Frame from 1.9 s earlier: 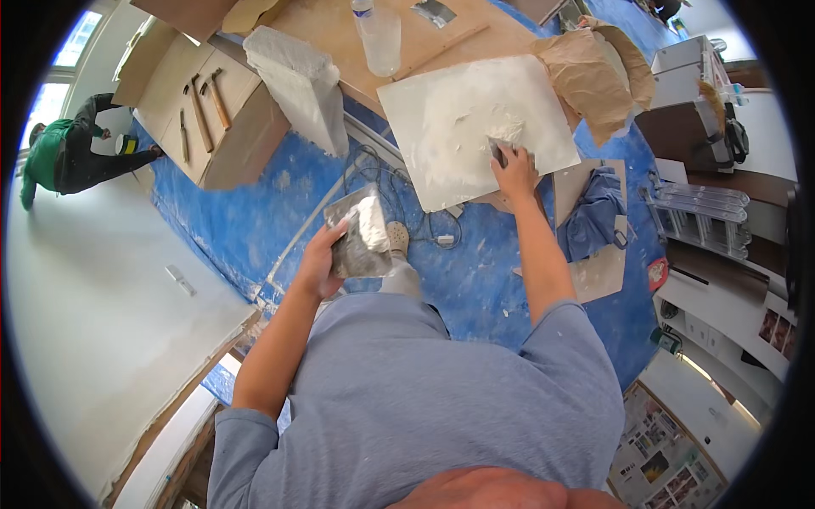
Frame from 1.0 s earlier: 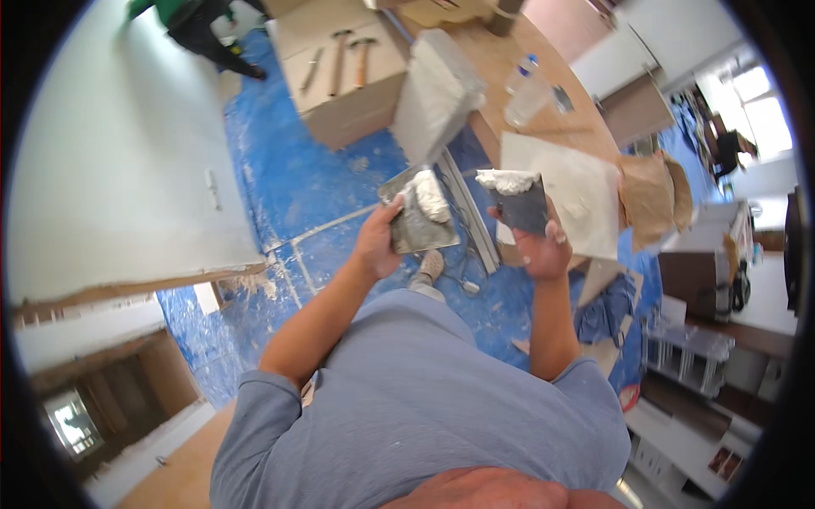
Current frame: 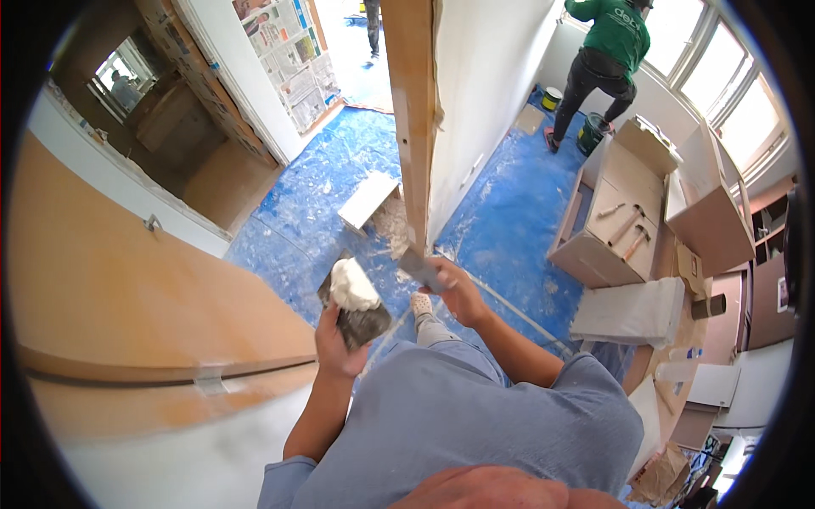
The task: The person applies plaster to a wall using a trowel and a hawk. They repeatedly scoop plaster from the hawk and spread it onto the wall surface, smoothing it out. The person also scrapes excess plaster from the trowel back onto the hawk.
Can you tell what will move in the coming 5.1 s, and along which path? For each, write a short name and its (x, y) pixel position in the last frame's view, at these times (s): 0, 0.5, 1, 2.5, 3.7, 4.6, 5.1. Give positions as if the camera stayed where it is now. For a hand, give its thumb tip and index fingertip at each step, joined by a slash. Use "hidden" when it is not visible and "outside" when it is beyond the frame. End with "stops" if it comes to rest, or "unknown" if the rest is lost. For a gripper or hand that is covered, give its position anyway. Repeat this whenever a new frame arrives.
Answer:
dark rectangular metal plaster plate (hawk): (353, 303) (312, 228) (230, 183) (368, 35) (402, 46) (427, 47) (427, 42)
grey rectangular metal scraper (trowel): (423, 270) (339, 207) (299, 142) (356, 82) (358, 38) outside outside
left hand: (330, 299)/(347, 280) (294, 229)/(308, 215) (216, 180)/(229, 174) (370, 25)/(378, 32) (414, 39)/(410, 47) (439, 43)/(434, 50) (438, 39)/(434, 45)
right hand: (437, 275)/(421, 255) (336, 190)/(333, 214) (298, 139)/(301, 142) (344, 83)/(354, 86) (348, 44)/(360, 34) outside outside

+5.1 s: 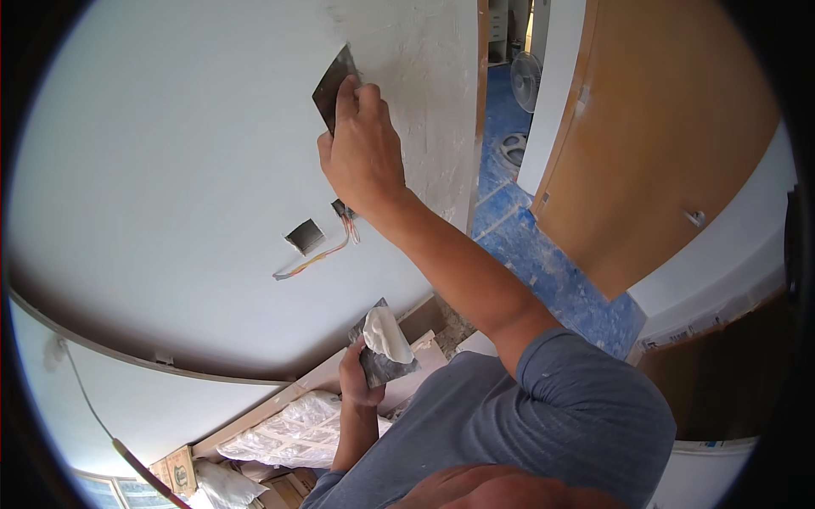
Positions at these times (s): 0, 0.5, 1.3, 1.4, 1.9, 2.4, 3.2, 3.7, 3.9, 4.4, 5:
dark rectangular metal plaster plate (hawk): (382, 345) (388, 286) (364, 299) (380, 307) (385, 338) (382, 333) (386, 323) (395, 271) (407, 265) (395, 276) (416, 277)
grey rectangular metal scraper (trowel): (336, 88) (477, 201) (483, 150) (480, 118) (456, 46) (360, 78) (383, 42) (445, 188) (455, 267) (485, 240) (468, 255)
left hand: (361, 339)/(376, 328) (351, 279)/(363, 266) (333, 294)/(345, 283) (348, 300)/(360, 288) (362, 333)/(372, 328) (359, 328)/(368, 325) (360, 319)/(372, 308) (363, 265)/(380, 251) (382, 261)/(400, 248) (364, 268)/(379, 259) (396, 259)/(406, 251)
right hand: (336, 133)/(355, 85) (479, 230)/(464, 209) (498, 171)/(484, 150) (485, 134)/(485, 120) (454, 69)/(462, 49) (348, 121)/(379, 77) (373, 82)/(402, 46) (462, 209)/(449, 171) (471, 272)/(449, 248) (504, 253)/(477, 231) (493, 258)/(460, 274)

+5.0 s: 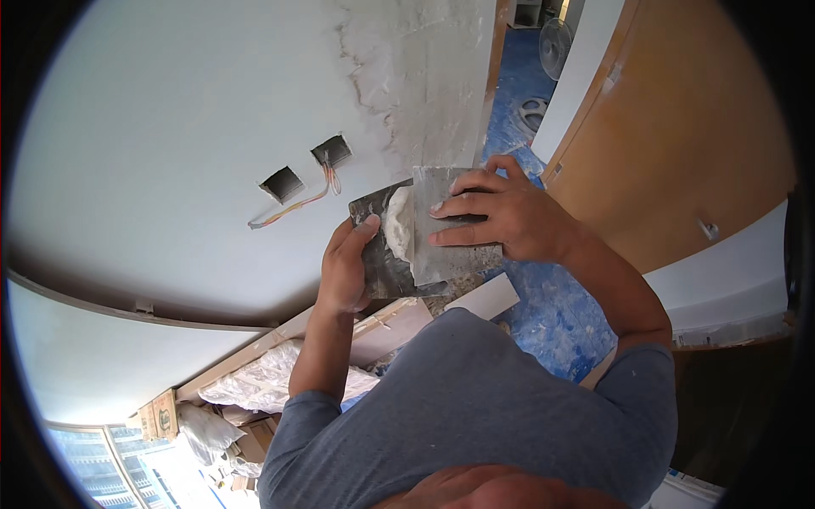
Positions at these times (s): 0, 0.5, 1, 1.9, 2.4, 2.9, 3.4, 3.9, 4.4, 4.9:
dark rectangular metal plaster plate (hawk): (392, 239) (358, 264) (364, 293) (370, 264) (371, 250) (354, 265) (351, 289) (349, 289) (378, 256) (388, 224)
grey rectangular metal scraper (trowel): (452, 224) (474, 106) (464, 51) (440, 195) (421, 230) (468, 123) (446, 94) (361, 131) (466, 181) (492, 243)
left hand: (371, 218)/(386, 209) (326, 254)/(341, 246) (340, 284)/(350, 279) (341, 257)/(353, 250) (358, 226)/(376, 219) (324, 255)/(335, 247) (326, 278)/(333, 279) (323, 279)/(331, 281) (345, 252)/(361, 241) (376, 255)/(389, 231)
right hand: (481, 231)/(439, 245) (486, 131)/(482, 113) (453, 75)/(472, 47) (443, 206)/(442, 185) (440, 248)/(402, 259) (475, 145)/(470, 126) (428, 118)/(453, 92) (364, 180)/(375, 136) (474, 200)/(476, 171) (501, 249)/(494, 234)

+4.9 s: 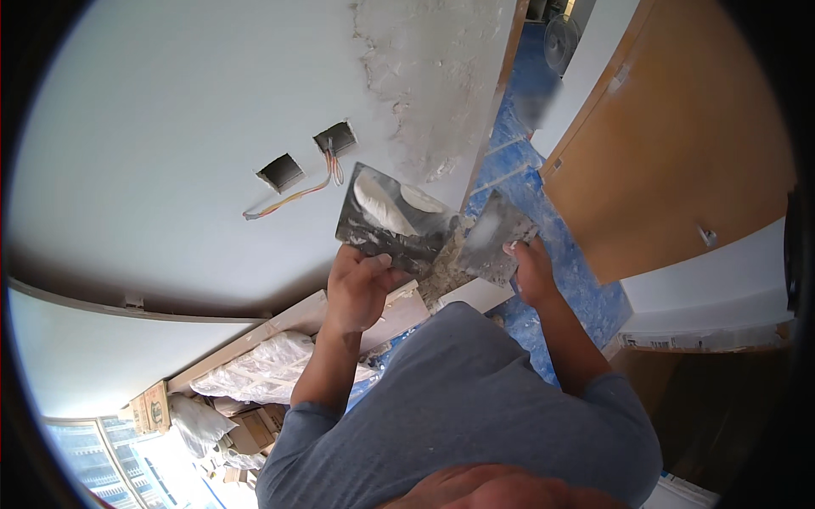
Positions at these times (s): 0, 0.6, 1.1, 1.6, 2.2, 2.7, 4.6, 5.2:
dark rectangular metal plaster plate (hawk): (395, 219) (387, 264) (375, 281) (346, 284) (375, 262) (393, 291) (423, 259) (374, 297)
grey rectangular metal scraper (trowel): (497, 239) (464, 224) (469, 121) (383, 159) (443, 243) hidden (444, 278) (453, 179)
left hand: (382, 251)/(395, 226) (366, 290)/(385, 254) (366, 303)/(367, 276) (354, 304)/(356, 294) (356, 259)/(371, 246) (373, 291)/(389, 278) (402, 271)/(418, 247) (365, 315)/(372, 290)
right hand: (506, 247)/(498, 230) (484, 224)/(466, 210) (463, 144)/(476, 120) (370, 192)/(394, 149) (471, 253)/(434, 233) outside (461, 263)/(445, 254) (448, 195)/(459, 175)

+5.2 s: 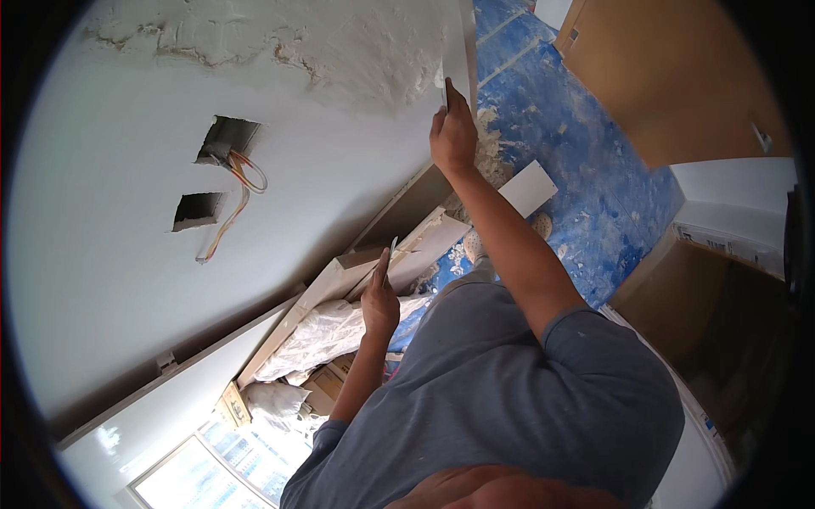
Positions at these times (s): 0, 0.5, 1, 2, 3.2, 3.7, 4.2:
dark rectangular metal plaster plate (hawk): (388, 256) (371, 296) (384, 256) (675, 116) outside outside outside
grey rectangular metal scraper (trowel): (444, 89) (400, 115) (434, 184) (685, 173) outside outside outside
left hand: (384, 278)/(384, 249) (372, 312)/(367, 287) (374, 263)/(375, 251) (663, 99)/(673, 108) outside outside outside
right hand: (443, 111)/(450, 82) (388, 143)/(408, 107) (441, 208)/(436, 175) (687, 147)/(666, 136) outside outside outside

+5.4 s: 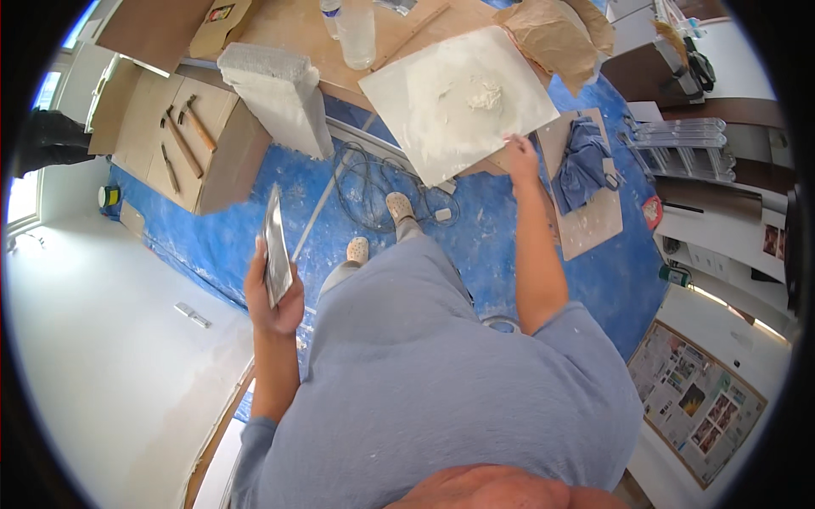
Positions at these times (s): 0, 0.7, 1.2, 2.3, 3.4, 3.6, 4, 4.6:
dark rectangular metal plaster plate (hawk): (276, 247) (335, 187) (418, 129) (390, 176) (277, 310) (275, 411) (332, 477) (306, 506)
grey rectangular metal scraper (trowel): (509, 140) (466, 138) (451, 142) (484, 136) (277, 301) (270, 383) (284, 430) (270, 480)
left hand: (259, 241)/(276, 238) (311, 181)/(328, 173) (400, 122)/(416, 124) (370, 163)/(387, 167) (255, 322)/(262, 292) (266, 424)/(260, 405) (332, 484)/(322, 476) outside/(305, 508)
right hand: (506, 139)/(510, 133) (461, 130)/(462, 132) (473, 149)/(455, 116) (485, 140)/(485, 135) (341, 327)/(279, 295) (303, 394)/(275, 382) (282, 434)/(276, 430) (269, 480)/(268, 475)

